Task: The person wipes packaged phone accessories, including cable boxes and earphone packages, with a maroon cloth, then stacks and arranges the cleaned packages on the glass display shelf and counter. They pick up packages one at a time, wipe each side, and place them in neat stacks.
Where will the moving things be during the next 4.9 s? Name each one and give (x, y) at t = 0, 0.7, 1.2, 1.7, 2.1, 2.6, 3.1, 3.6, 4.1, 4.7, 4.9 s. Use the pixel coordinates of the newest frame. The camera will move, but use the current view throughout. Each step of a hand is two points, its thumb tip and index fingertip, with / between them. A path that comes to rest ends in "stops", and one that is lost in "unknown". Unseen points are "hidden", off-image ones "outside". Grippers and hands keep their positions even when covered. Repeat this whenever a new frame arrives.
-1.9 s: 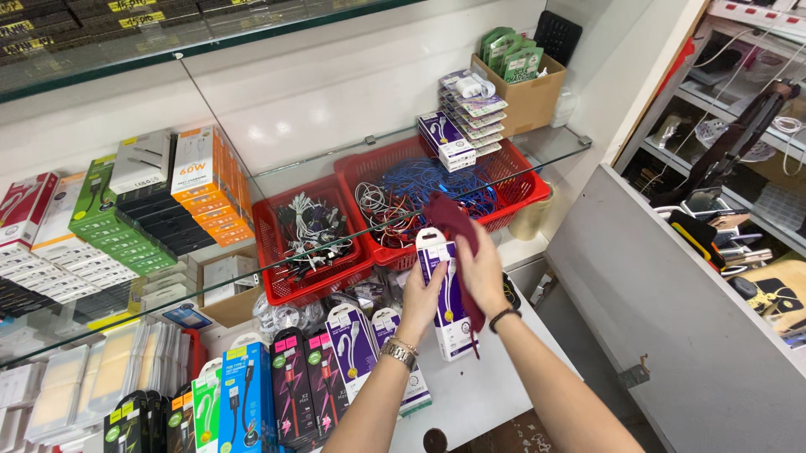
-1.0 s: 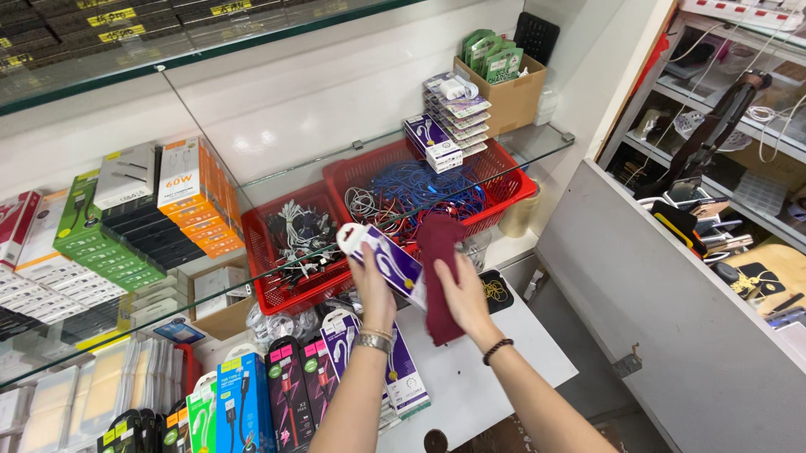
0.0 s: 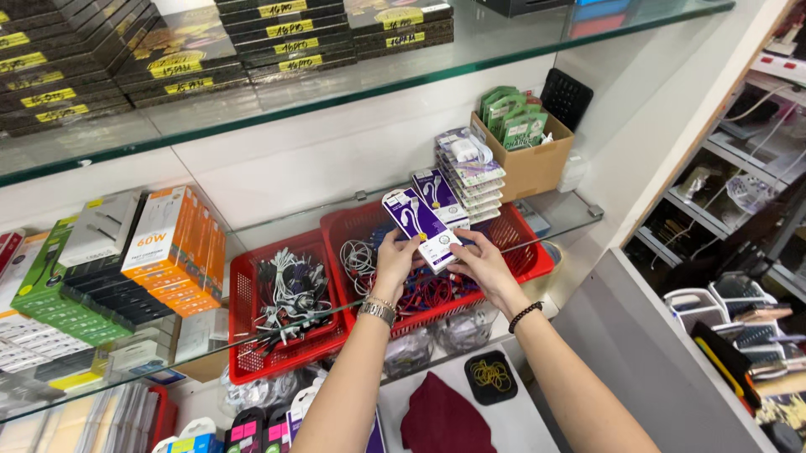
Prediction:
maroon cloth: (443, 422) (443, 422) (443, 422) (443, 422) (443, 422) (443, 422) (443, 422) (440, 398) (451, 418) (414, 345) (404, 391)
purple and white cable box: (422, 229) (438, 197) stops
purple and white cable box: (375, 434) (375, 434) (375, 434) (375, 434) (375, 434) (375, 434) (395, 389) (372, 385) (374, 352) (392, 373) (363, 349)
left hand: (418, 236)/(406, 227) (424, 209)/(408, 205) (447, 226)/(435, 208) (429, 242)/(413, 228) (374, 327)/(382, 328) (358, 362)/(360, 355) (384, 358)/(368, 346) (356, 349)/(376, 342) (368, 327)/(370, 310) (396, 329)/(393, 318) (350, 304)/(357, 294)
right hand: (454, 248)/(453, 236) (457, 233)/(463, 222) (465, 230)/(467, 214) (457, 256)/(461, 243) (383, 382)/(393, 370) (379, 420)/(402, 397) (404, 381)/(402, 368) (444, 378)/(446, 349) (464, 390)/(463, 366) (422, 324)/(424, 311) (401, 381)/(400, 358)

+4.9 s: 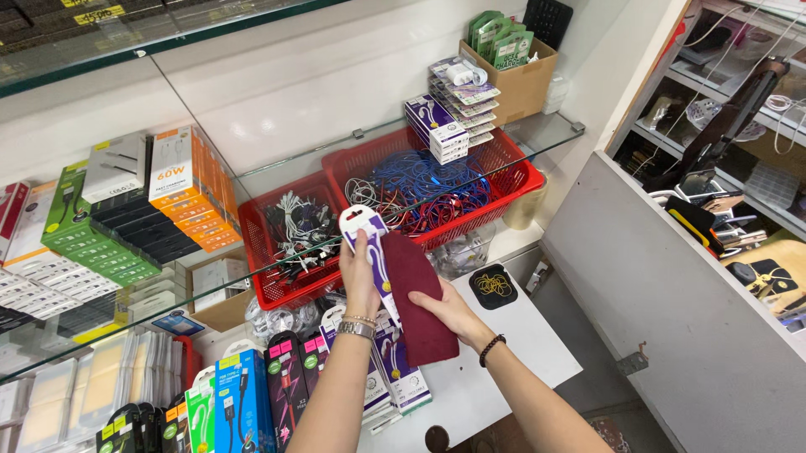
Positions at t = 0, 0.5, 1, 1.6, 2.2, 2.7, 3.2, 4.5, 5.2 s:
maroon cloth: (418, 299) (455, 338) (455, 338) (455, 338) (455, 338) (455, 338) (454, 326) (429, 263) (453, 313)
purple and white cable box: (378, 267) (398, 241) (427, 126) (426, 125) (432, 114) stops
purple and white cable box: (403, 370) (403, 370) (403, 370) (403, 370) (403, 370) (402, 319) (386, 295) (403, 250) (362, 265)
left hand: (358, 233)/(362, 226) (373, 216)/(371, 214) (420, 143)/(411, 134) (412, 141)/(406, 140) (376, 273)/(382, 280) (385, 289)/(366, 281) (372, 278)/(371, 273) (402, 243)/(408, 238) (329, 259)/(334, 252)
right hand: (413, 296)/(409, 279) (437, 271)/(429, 261) (445, 161)/(445, 140) (445, 162)/(442, 133) (392, 330)/(404, 318) (409, 315)/(409, 311) (457, 303)/(457, 283) (427, 239)/(428, 222) (444, 296)/(453, 286)

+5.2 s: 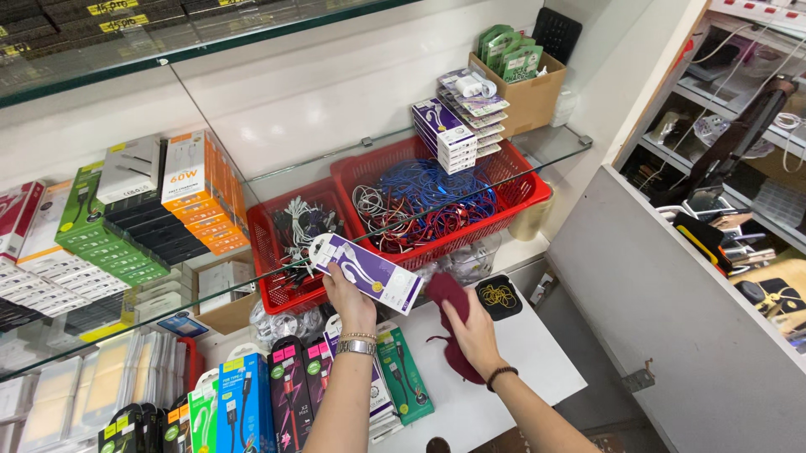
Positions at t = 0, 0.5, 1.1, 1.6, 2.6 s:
purple and white cable box: (366, 273) (409, 214) (430, 132) (430, 129) (437, 122)
left hand: (334, 265)/(340, 259) (392, 200)/(380, 189) (416, 147)/(414, 142) (413, 139)/(416, 140) (386, 243)/(394, 240)
right hand: (447, 307)/(457, 297) (428, 259)/(429, 214) (438, 168)/(434, 144) (438, 170)/(435, 153) (414, 229)/(406, 228)

